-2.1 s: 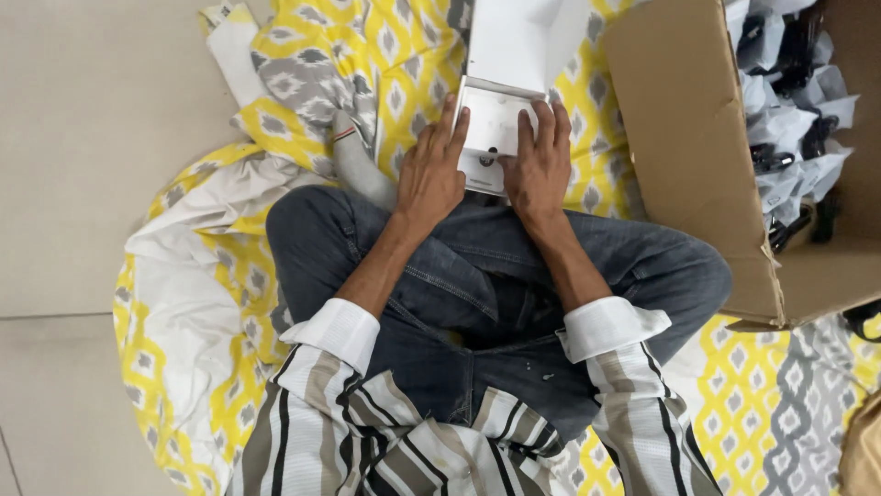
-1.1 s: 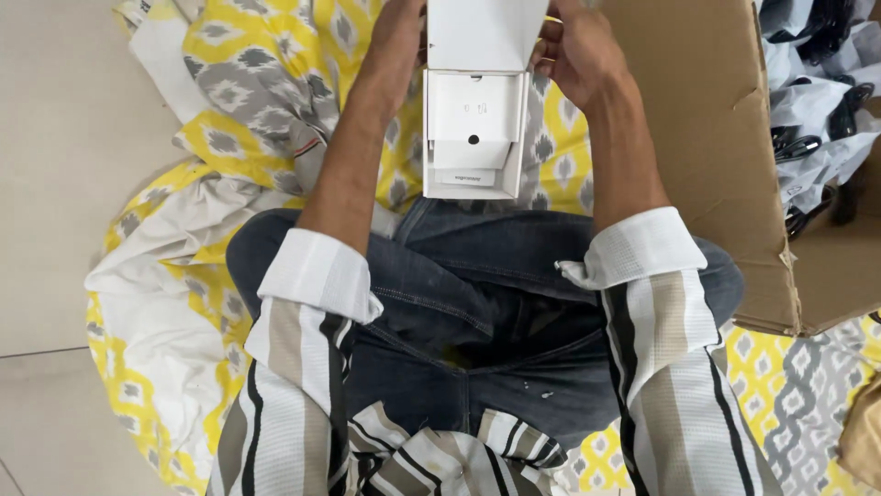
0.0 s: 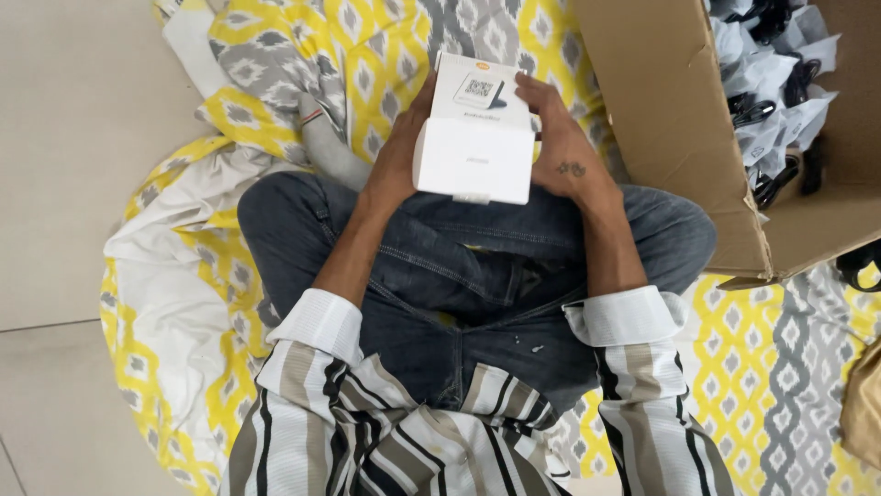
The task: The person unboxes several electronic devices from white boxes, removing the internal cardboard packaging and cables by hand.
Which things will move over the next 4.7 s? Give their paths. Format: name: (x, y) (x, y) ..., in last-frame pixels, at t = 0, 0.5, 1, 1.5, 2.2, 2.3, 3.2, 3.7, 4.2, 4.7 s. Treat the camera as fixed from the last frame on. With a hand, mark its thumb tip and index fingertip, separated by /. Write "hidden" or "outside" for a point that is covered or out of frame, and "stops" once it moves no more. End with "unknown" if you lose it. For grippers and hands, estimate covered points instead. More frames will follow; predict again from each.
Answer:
white product box with QR picture: (475, 131) (473, 107) (447, 125) (312, 66) (19, 24) hidden hidden hidden hidden hidden
left hand: (450, 146)/(435, 82) (442, 146)/(419, 81) (422, 130)/(415, 89) (279, 89)/(265, 52) (262, 265)/(225, 240) (265, 267)/(230, 242) (244, 148)/(237, 141) (525, 110)/(526, 72) (547, 136)/(545, 99) (550, 132)/(550, 95)
right hand: (500, 159)/(520, 86) (501, 173)/(520, 71) (473, 188)/(489, 97) (435, 51)/outside outside outside (614, 183)/(634, 148) (636, 90)/(658, 55) outside unknown

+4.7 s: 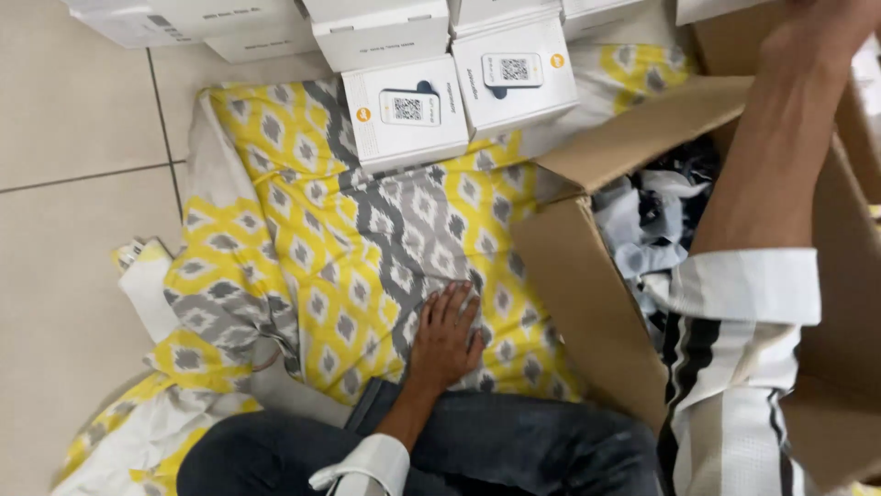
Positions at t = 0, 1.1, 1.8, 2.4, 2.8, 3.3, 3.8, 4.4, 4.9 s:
white product box with QR picture: hidden (418, 320) (414, 355) (382, 375) (372, 339) (376, 330) (379, 335) (387, 324) (400, 329)
white cardboard insert: hidden hidden hidden (394, 337) (385, 308) (389, 305) (444, 316) (515, 336) (515, 342)
coiled black cable: hidden hidden hidden hidden hidden hidden (355, 398) (355, 398) (374, 376)
power adapter in translucent wrap: hidden hidden hidden hidden hidden hidden (405, 293) (405, 293) (383, 312)
left hand: (477, 334)/(474, 299) (374, 310)/(383, 285) (372, 322)/(360, 284) (351, 304)/(350, 282) (230, 205)/(260, 201) (359, 331)/(342, 290) (369, 331)/(358, 292) (410, 317)/(386, 303) (391, 305)/(379, 291)

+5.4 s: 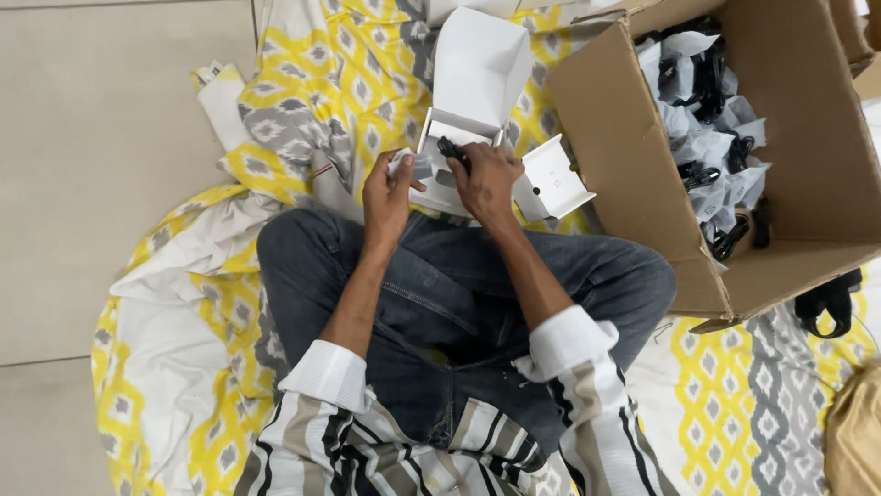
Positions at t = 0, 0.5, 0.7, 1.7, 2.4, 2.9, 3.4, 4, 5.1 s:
white product box with QR picture: (457, 149) (457, 149) (457, 149) (421, 159) (426, 161) (424, 164) (420, 162) (421, 160) (418, 144)
white cardboard insert: (552, 180) (552, 180) (552, 180) (516, 145) (417, 167) (415, 173) (409, 160) (422, 160) (416, 141)
coiled black cable: (453, 150) (783, 188) hidden hidden hidden hidden hidden hidden hidden
power adapter in translucent wrap: (412, 167) (730, 179) hidden hidden hidden hidden hidden hidden hidden
left hand: (414, 158)/(416, 153) (710, 210)/(725, 168) (626, 175)/(637, 145) (412, 192)/(369, 125) (395, 206)/(368, 161) (390, 210)/(370, 158) (387, 209)/(370, 159) (386, 192)/(381, 127) (400, 190)/(386, 120)
right hand: (452, 168)/(464, 153) (742, 200)/(755, 191) (719, 189)/(728, 180) (505, 190)/(530, 120) (442, 213)/(411, 147) (435, 213)/(399, 157) (425, 194)/(401, 144) (435, 197)/(451, 150) (423, 163)/(420, 135)

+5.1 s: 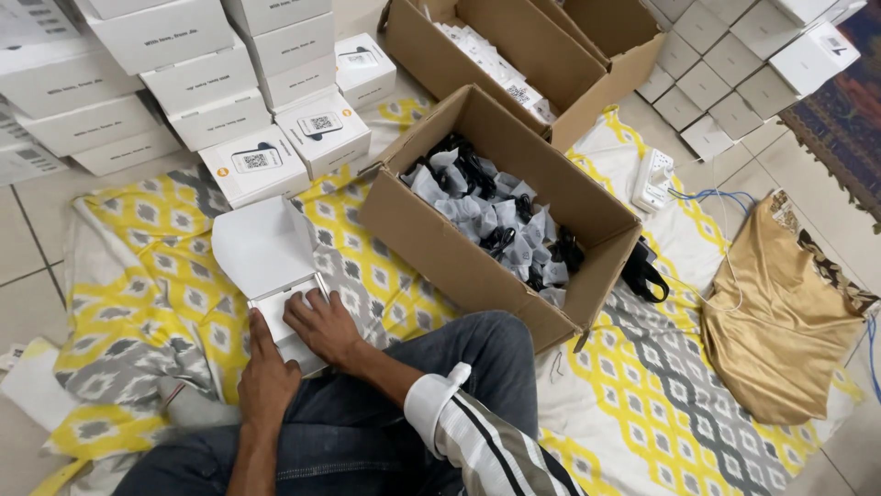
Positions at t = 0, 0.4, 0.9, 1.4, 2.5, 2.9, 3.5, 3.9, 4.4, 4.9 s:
white product box with QR picture: (292, 314) (299, 321) (306, 327) (305, 332) (318, 323) (315, 324) (327, 321) (313, 319) (306, 312) (306, 303)
white cardboard insert: (289, 313) (293, 313) (302, 320) (303, 327) hidden hidden hidden hidden hidden hidden
left hand: (290, 362)/(251, 311) (289, 366)/(247, 320) (254, 308)/(217, 300) (267, 334)/(247, 298) (280, 347)/(266, 328) (279, 349)/(266, 330) (314, 368)/(255, 310) (298, 340)/(266, 295) (277, 335)/(245, 302) (276, 322)/(252, 309)
right hand: (303, 329)/(289, 307) (310, 333)/(294, 307) (323, 226)/(319, 253) (325, 312)/(305, 255) (337, 326)/(324, 281) (332, 326)/(323, 282) (347, 347)/(336, 281) (342, 363)/(324, 281) (332, 349)/(328, 280) (331, 335)/(327, 269)

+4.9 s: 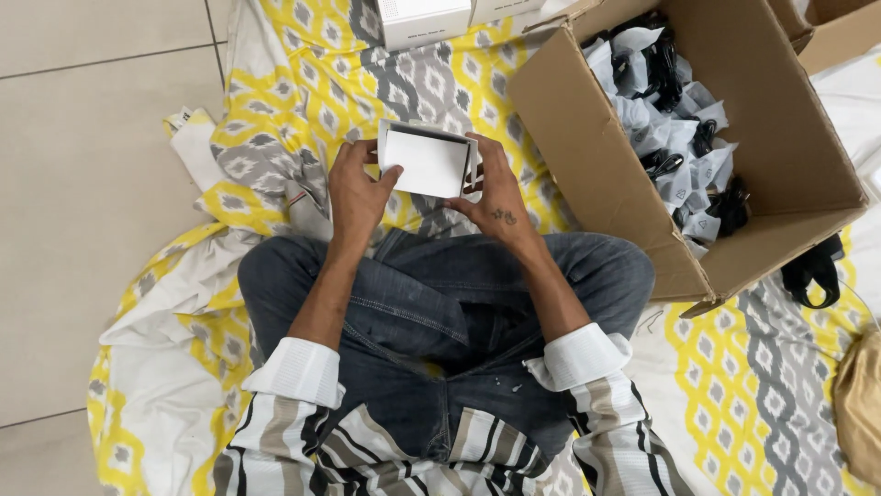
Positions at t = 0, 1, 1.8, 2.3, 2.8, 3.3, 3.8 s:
white product box with QR picture: (425, 161) (427, 166) (425, 191) (320, 102) (236, 6) hidden hidden
left hand: (397, 168)/(379, 145) (386, 162)/(376, 154) (393, 183)/(383, 161) (269, 142)/(243, 107) (244, 294)/(211, 276) (247, 288)/(216, 271) (180, 253)/(181, 255)
right hand: (444, 203)/(467, 132) (446, 207)/(465, 143) (457, 193)/(464, 176) (339, 79)/(314, 86) outside outside (467, 186)/(479, 172)

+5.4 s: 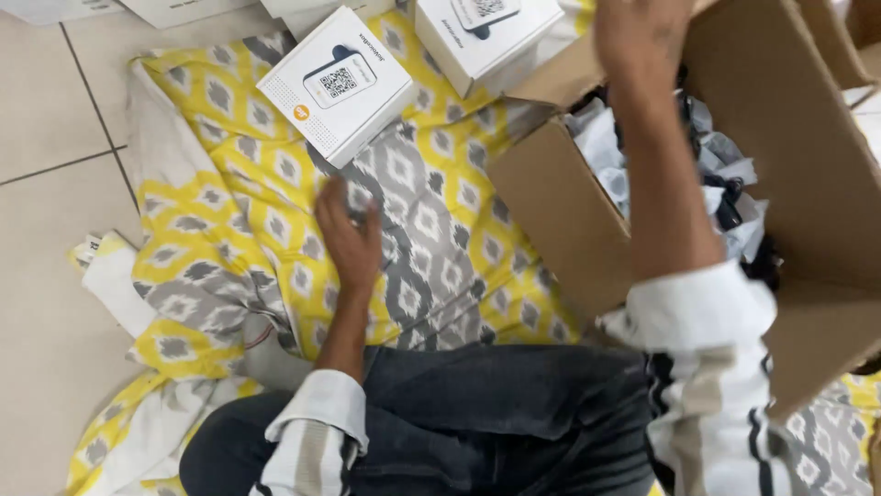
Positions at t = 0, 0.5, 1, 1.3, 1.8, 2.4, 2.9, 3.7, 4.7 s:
white product box with QR picture: hidden hidden hidden (590, 209) (402, 262) (434, 306) (400, 265) (402, 272) (425, 256)
white cardboard insert: hidden hidden hidden hidden hidden hidden (406, 270) (399, 276) (542, 284)
left hand: (374, 198)/(347, 177) (415, 212)/(391, 189) (402, 210)/(380, 186) (372, 224)/(369, 197) (382, 278)/(347, 250) (405, 327)/(378, 283) (286, 196)/(301, 169) (375, 261)/(347, 221) (437, 267)/(405, 230)

